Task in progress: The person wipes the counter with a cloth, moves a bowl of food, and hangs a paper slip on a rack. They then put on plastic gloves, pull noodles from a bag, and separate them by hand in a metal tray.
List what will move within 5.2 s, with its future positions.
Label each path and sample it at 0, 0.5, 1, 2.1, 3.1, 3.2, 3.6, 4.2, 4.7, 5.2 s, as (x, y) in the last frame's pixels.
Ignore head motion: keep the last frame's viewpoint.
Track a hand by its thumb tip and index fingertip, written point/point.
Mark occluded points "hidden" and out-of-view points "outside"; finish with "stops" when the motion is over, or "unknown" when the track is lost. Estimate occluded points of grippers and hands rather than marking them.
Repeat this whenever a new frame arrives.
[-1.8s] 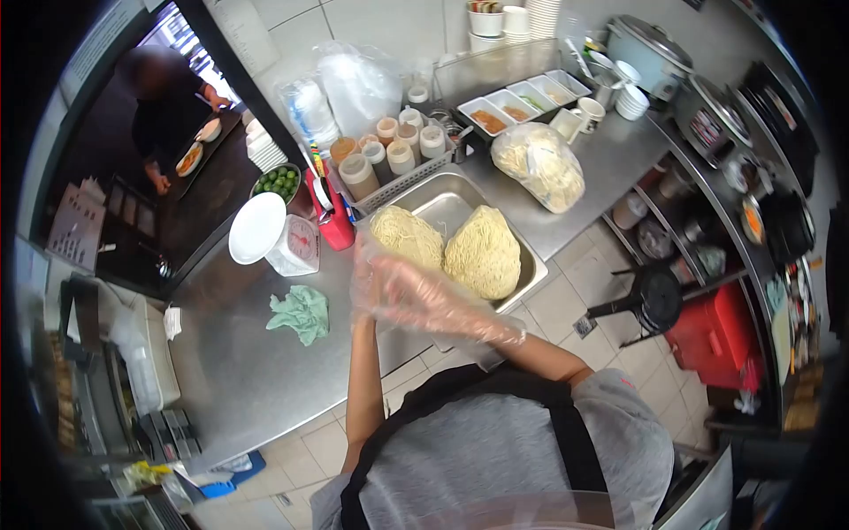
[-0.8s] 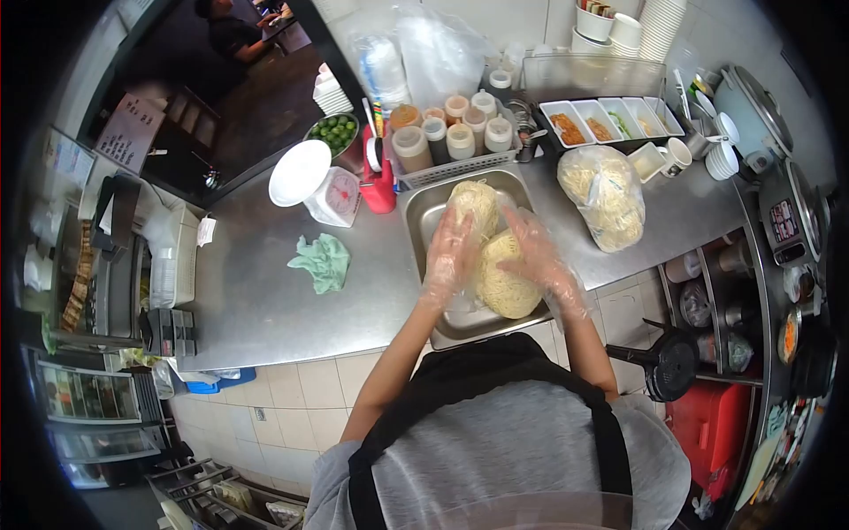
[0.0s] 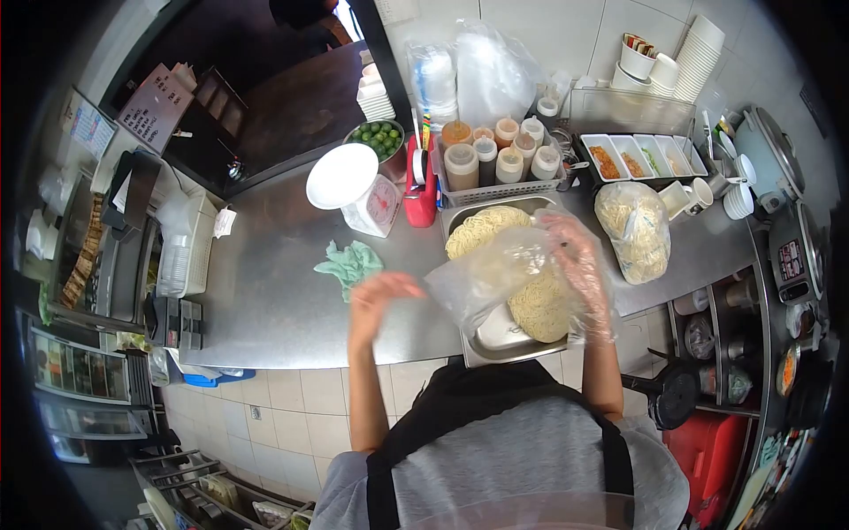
left hand: (391, 285)/(405, 282) (368, 232)/(339, 208) (438, 357)/(452, 337) (437, 251)/(457, 239) (451, 264)/(453, 235) (449, 269)/(466, 239) (497, 255)/(494, 221) (531, 327)/(524, 264) (524, 331)/(526, 269) (520, 323)/(520, 276)
right hand: (546, 247)/(545, 233) (570, 265)/(570, 251) (548, 260)/(550, 243) (482, 299)/(481, 262) (463, 309)/(465, 279) (465, 306)/(467, 279) (508, 331)/(511, 302) (548, 302)/(580, 274) (527, 335)/(551, 271) (531, 332)/(547, 276)

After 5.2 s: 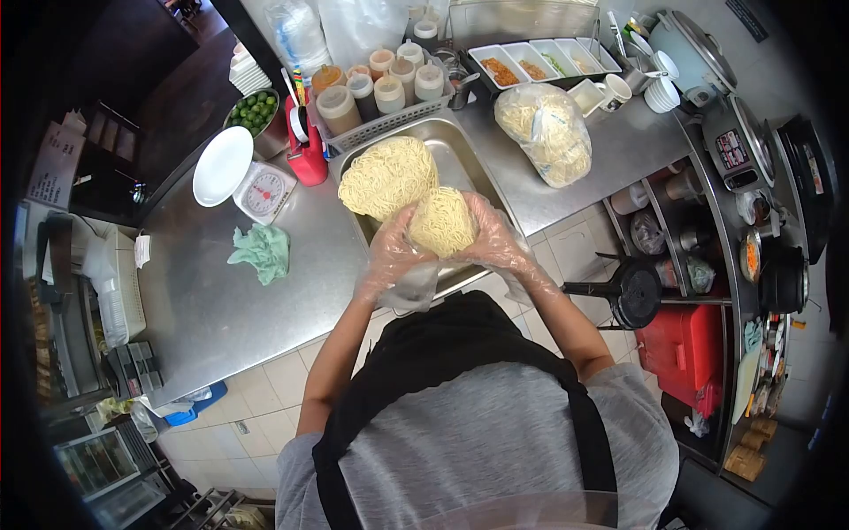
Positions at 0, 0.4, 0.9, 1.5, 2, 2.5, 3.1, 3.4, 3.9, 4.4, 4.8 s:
oblong block of yellow noodles: (386, 176) (386, 176) (394, 173) (404, 182) (425, 234) (441, 239) (451, 248) (457, 232) (414, 209) (381, 213) (388, 230)
wedge-shaped block of yellow noodles: (442, 223) (437, 225) (427, 230) (471, 195) (428, 148) (408, 175) (404, 168) stops
left hand: (436, 254)/(422, 204) (436, 227)/(421, 178) (388, 183)/(376, 156) (403, 193)/(391, 159) (420, 269)/(431, 235) (421, 272)/(419, 228) (431, 282)/(404, 215) (439, 269)/(399, 200) (433, 245)/(384, 165) (406, 247)/(365, 171) (429, 265)/(397, 208)
right hand: (448, 260)/(450, 196) (445, 239)/(480, 174) (434, 244)/(450, 206) (501, 189)/(500, 159) (448, 123)/(441, 122) (443, 190)/(449, 168) (473, 226)/(465, 220) (491, 221)/(500, 186) (433, 221)/(437, 153) (418, 245)/(403, 166) (422, 249)/(402, 190)

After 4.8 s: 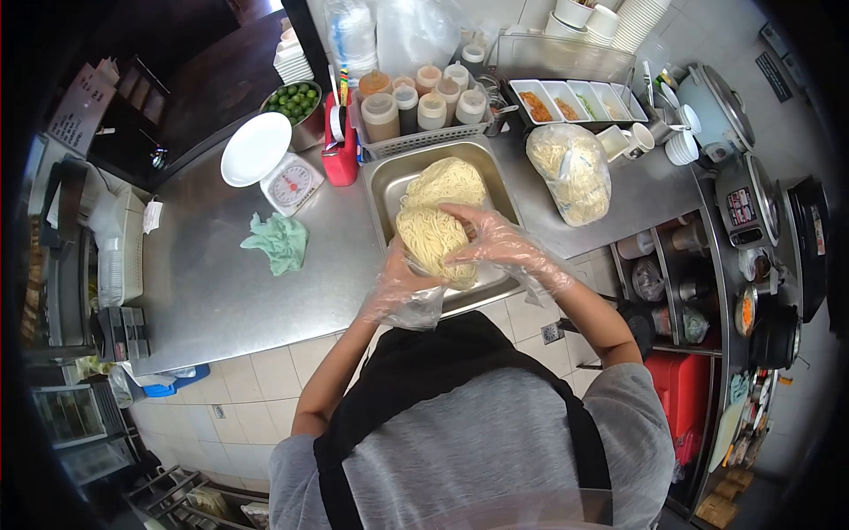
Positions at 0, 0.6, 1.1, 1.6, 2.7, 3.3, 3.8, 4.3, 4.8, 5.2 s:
oblong block of yellow noodles: (435, 244) (440, 234) (438, 239) (450, 224) (439, 197) (471, 213) (461, 216) (453, 213) (444, 209) (448, 208)
left hand: (450, 283)/(426, 223) (453, 261)/(412, 207) (452, 276)/(423, 221) (455, 271)/(435, 214) (438, 219)/(417, 196) (466, 257)/(453, 191) (462, 266)/(442, 208) (456, 259)/(444, 216) (454, 259)/(425, 208) (454, 265)/(426, 191)
right hand: (449, 267)/(436, 207) (450, 264)/(441, 209) (457, 287)/(455, 227) (472, 292)/(459, 208) (459, 250)/(459, 191) (483, 256)/(474, 201) (473, 278)/(469, 203) (466, 272)/(460, 199) (465, 280)/(461, 200) (457, 270)/(458, 182)

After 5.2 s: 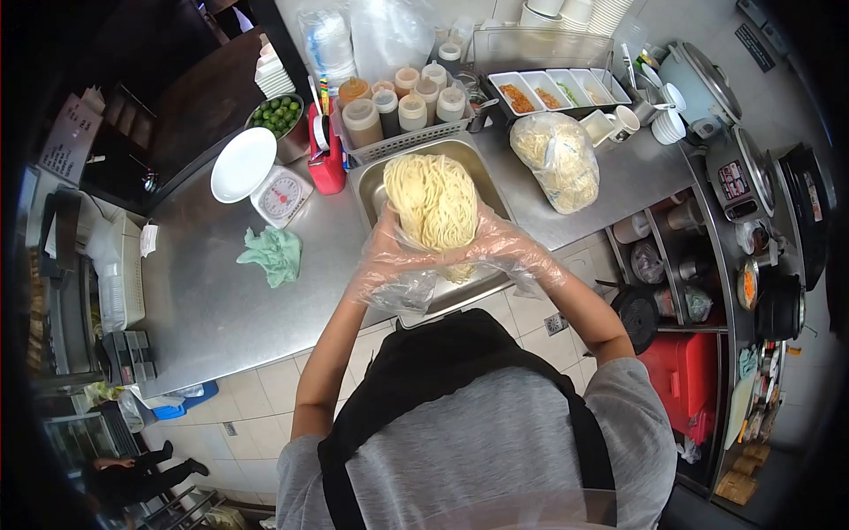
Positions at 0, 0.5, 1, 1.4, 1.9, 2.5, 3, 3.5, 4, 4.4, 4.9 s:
oblong block of yellow noodles: (432, 205) (423, 216) (437, 234) (446, 241) (441, 244) (438, 247) (437, 251) (433, 251) (441, 256) (439, 240) (445, 252)
left hand: (443, 261)/(411, 191) (430, 249)/(406, 203) (454, 249)/(465, 206) (429, 265)/(420, 208) (436, 266)/(426, 217) (433, 264)/(427, 223) (429, 264)/(421, 223) (418, 267)/(417, 237) (424, 292)/(419, 238) (420, 250)/(408, 200) (427, 256)/(430, 215)
right hand: (445, 266)/(441, 179) (444, 257)/(441, 187) (475, 275)/(469, 197) (463, 270)/(465, 204) (461, 259)/(456, 217) (449, 279)/(445, 215) (451, 261)/(438, 226) (439, 266)/(430, 234) (450, 264)/(449, 228) (447, 241)/(455, 210) (481, 222)/(477, 205)

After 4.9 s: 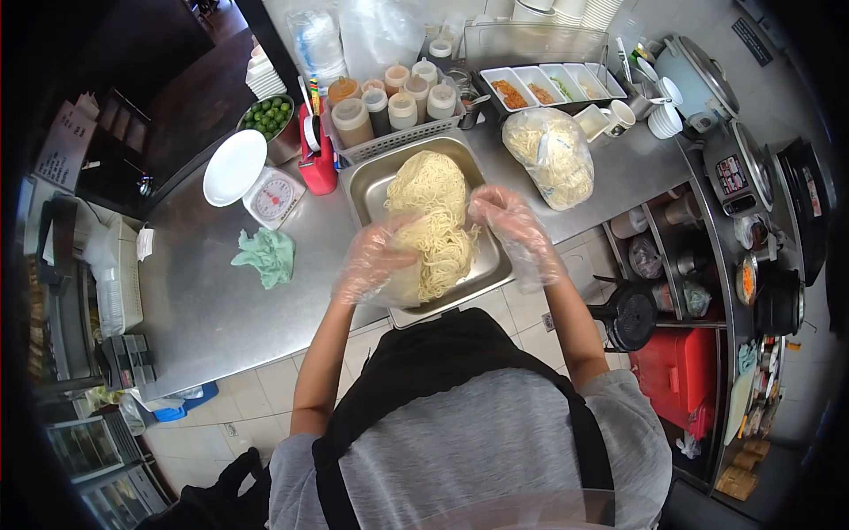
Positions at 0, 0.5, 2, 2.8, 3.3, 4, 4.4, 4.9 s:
left hand: (417, 256)/(419, 215) (419, 270)/(418, 227) (430, 295)/(433, 212) (425, 257)/(422, 217) (420, 240)/(417, 216) (424, 258)/(410, 226) (416, 257)/(402, 225) (423, 249)/(415, 216)
right hand: (472, 221)/(468, 204) (449, 203)/(418, 176) (445, 266)/(427, 221) (437, 253)/(439, 212) (435, 234)/(434, 208) (437, 239)/(416, 219) (440, 247)/(432, 214) (439, 230)/(434, 210)

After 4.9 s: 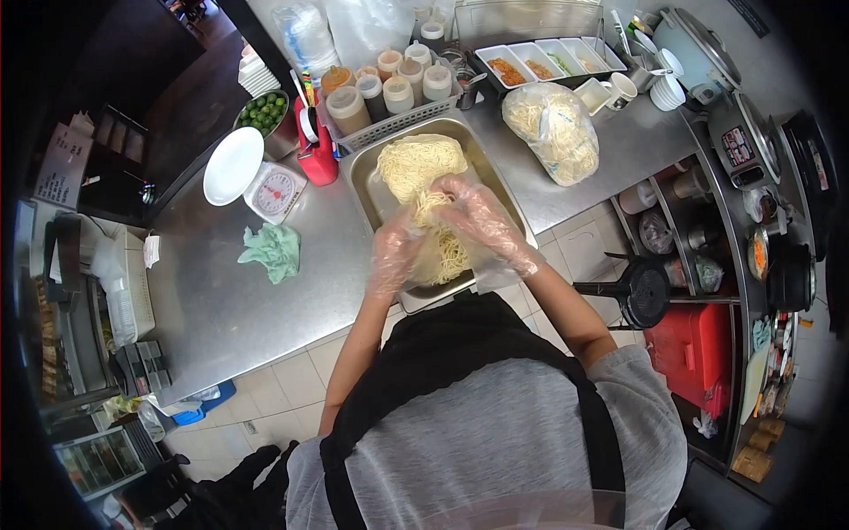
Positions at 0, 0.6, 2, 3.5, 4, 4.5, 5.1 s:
left hand: (428, 232)/(418, 199) (423, 244)/(412, 220) (428, 240)/(418, 212) (436, 227)/(428, 193) (432, 227)/(429, 192) (429, 224)/(426, 204) (414, 245)/(410, 210)
right hand: (442, 211)/(436, 191) (444, 222)/(430, 206) (433, 246)/(427, 212) (456, 230)/(445, 194) (443, 237)/(444, 191) (449, 222)/(448, 200) (468, 241)/(455, 194)

